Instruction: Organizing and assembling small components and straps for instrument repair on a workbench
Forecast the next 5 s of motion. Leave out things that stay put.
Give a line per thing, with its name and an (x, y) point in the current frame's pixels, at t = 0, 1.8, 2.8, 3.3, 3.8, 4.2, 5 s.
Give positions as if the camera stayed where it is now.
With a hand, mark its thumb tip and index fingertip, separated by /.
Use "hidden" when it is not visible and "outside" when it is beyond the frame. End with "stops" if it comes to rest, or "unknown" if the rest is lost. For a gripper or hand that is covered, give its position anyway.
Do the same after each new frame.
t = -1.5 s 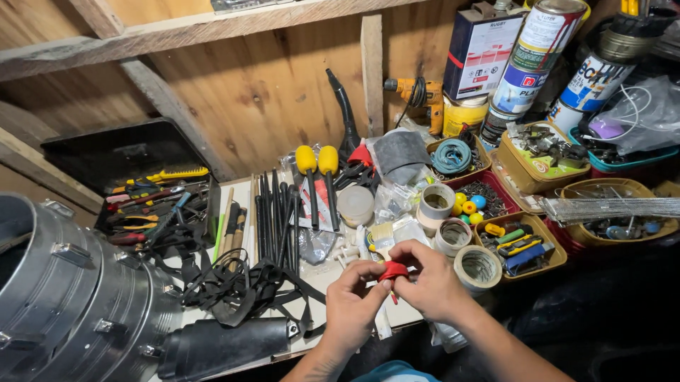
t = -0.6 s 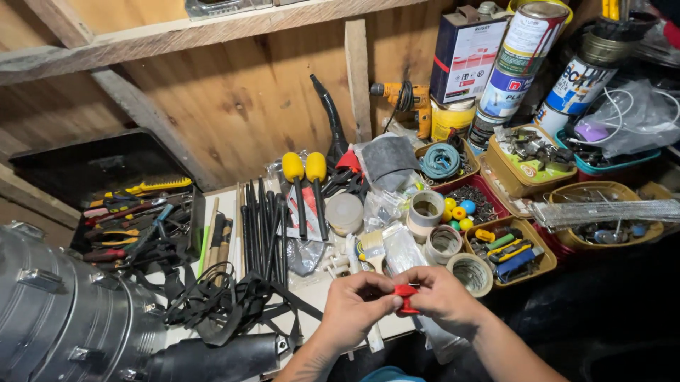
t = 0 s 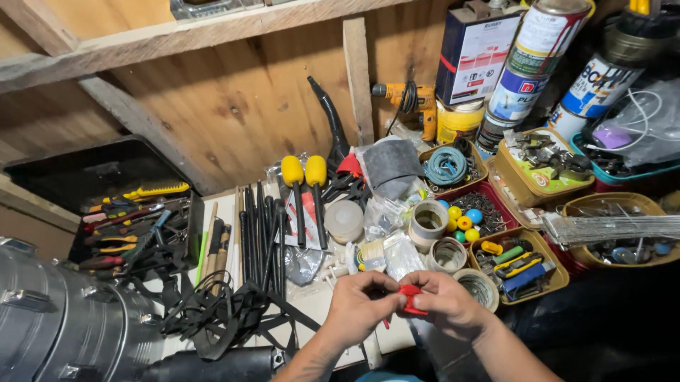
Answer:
red strap roll: (411, 299) (431, 203) stops
black strap: (212, 310) hidden (202, 293) outside (183, 339) outside outside
left hand: (401, 296)/(398, 291) (236, 345)/(230, 342) (213, 297)/(218, 294) outside (176, 340)/(198, 326) outside/(250, 380) outside
right hand: (413, 302)/(400, 290) (535, 216)/(536, 210) outside (249, 340)/(248, 325) (210, 350)/(211, 299) outside outside/(294, 379)

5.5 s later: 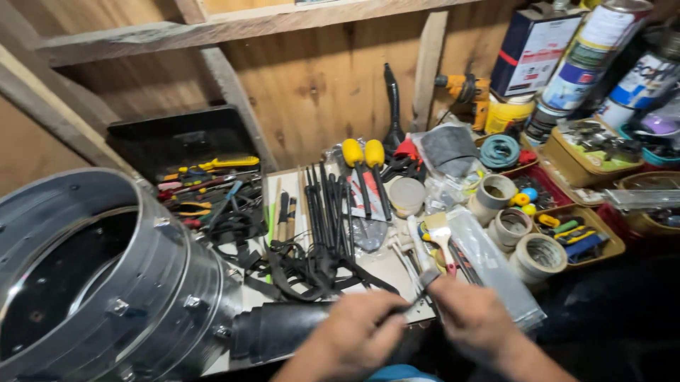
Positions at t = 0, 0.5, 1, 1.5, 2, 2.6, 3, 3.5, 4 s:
black strap: (427, 281) (408, 280) (408, 271) (411, 239) (453, 182) (429, 206) (419, 240) (440, 268) (461, 305)
left hand: (404, 318)/(409, 305) (393, 297)/(399, 287) (387, 275)/(389, 265) (391, 247)/(385, 250) (396, 254)/(402, 255) (404, 271)/(402, 272) (404, 281)/(407, 277) (420, 289)/(424, 290) (467, 318)/(458, 306)
right hand: (437, 300)/(426, 288) (415, 290)/(409, 290) (411, 279)/(408, 282) (417, 247)/(411, 240) (462, 181)/(439, 179) (428, 222)/(418, 209) (425, 257)/(414, 254) (447, 277)/(429, 277) (456, 297)/(461, 322)

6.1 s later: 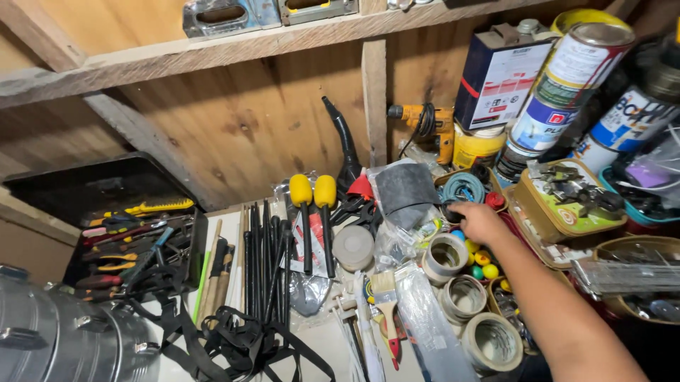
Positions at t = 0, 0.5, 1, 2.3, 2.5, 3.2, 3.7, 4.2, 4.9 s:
black strap: hidden hidden (213, 328) outside outside outside outside outside outside
right hand: (463, 219)/(449, 208) (531, 263)/(528, 251) outside outside outside outside outside outside outside

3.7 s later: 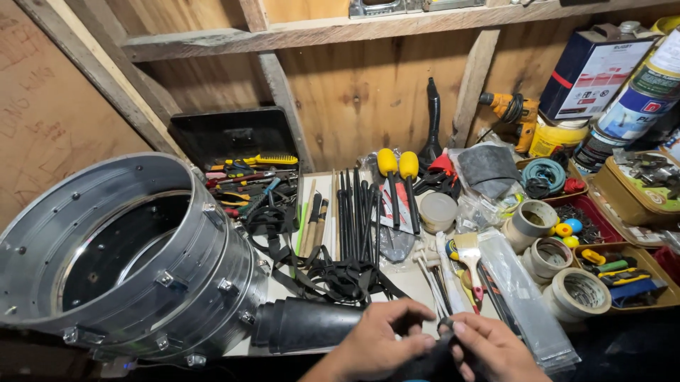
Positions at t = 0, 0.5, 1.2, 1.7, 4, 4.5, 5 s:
black strap: (445, 329) (439, 365) (456, 306) (421, 356) (309, 296) (443, 306) (415, 319)
left hand: (432, 343)/(435, 313) (426, 325)/(427, 324) (441, 339)/(450, 335) (407, 335)/(421, 335) (301, 304)/(301, 306) (297, 304)/(300, 277) (419, 335)/(421, 314)
right hand: (454, 327)/(442, 335) (450, 369)/(436, 376) (461, 317)/(445, 302) (428, 370)/(422, 363) unknown

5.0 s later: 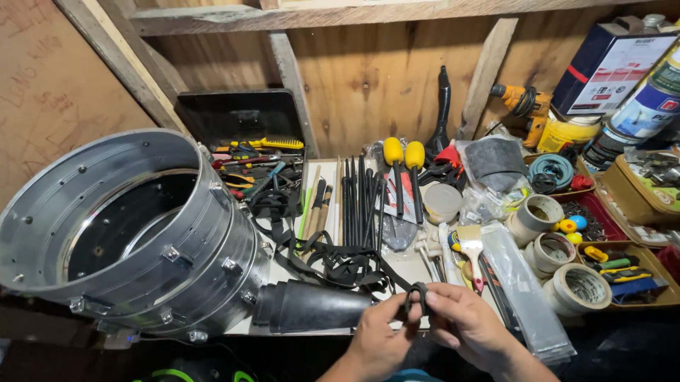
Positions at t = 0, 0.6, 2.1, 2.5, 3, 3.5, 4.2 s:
black strap: (418, 298) (432, 305) (444, 299) (424, 329) (434, 311) (443, 308) (429, 314)
left hand: (421, 313)/(423, 294) (412, 332)/(423, 305) (440, 352)/(447, 317) (416, 292)/(417, 282) (428, 316)/(429, 290) (418, 294)/(416, 271) (412, 300)/(395, 251)
right hand: (425, 296)/(411, 302) (434, 320)/(431, 305) (444, 314)/(444, 311) (429, 337)/(419, 352) (439, 324)/(434, 311) (457, 298)/(430, 309) (434, 321)/(432, 340)

